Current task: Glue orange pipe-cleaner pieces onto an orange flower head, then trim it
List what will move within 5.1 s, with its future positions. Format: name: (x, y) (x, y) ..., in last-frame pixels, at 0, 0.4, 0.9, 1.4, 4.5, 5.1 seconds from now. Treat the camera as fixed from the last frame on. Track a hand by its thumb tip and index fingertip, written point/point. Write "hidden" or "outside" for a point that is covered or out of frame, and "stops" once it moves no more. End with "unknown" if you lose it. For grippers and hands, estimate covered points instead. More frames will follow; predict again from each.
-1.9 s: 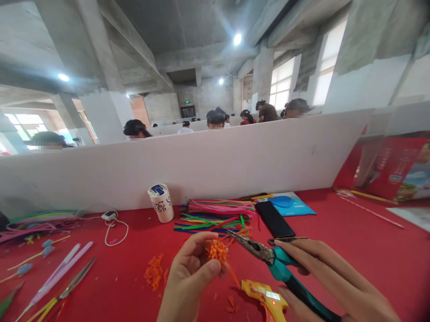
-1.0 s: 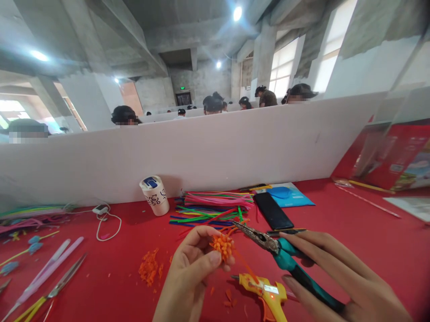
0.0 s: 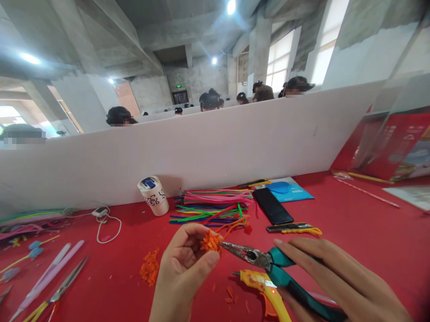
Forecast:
teal-handled needle-nose pliers: (273, 263) (272, 262) (266, 263) (264, 263) hidden (271, 262)
left hand: (217, 246)/(209, 232) (218, 246)/(208, 232) (212, 243)/(208, 234) (213, 247)/(209, 238) (209, 238)/(203, 223) (214, 246)/(210, 230)
right hand: (292, 275)/(279, 246) (290, 274)/(278, 249) (286, 277)/(275, 253) (284, 277)/(270, 251) unknown

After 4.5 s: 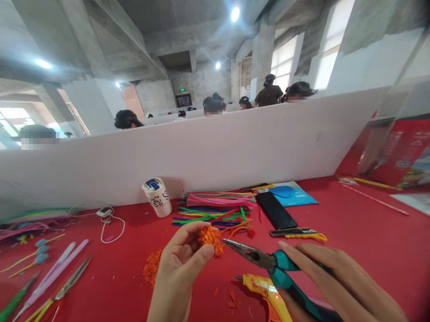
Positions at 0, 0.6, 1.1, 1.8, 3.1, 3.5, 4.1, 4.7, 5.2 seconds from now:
orange pipe-cleaner flower: (212, 239) (216, 245) stops
left hand: (214, 240)/(208, 225) (219, 248)/(215, 231) (221, 251)/(216, 235) (219, 249)/(215, 236) (214, 245)/(213, 237) (215, 243)/(212, 231) (218, 245)/(216, 233) stops

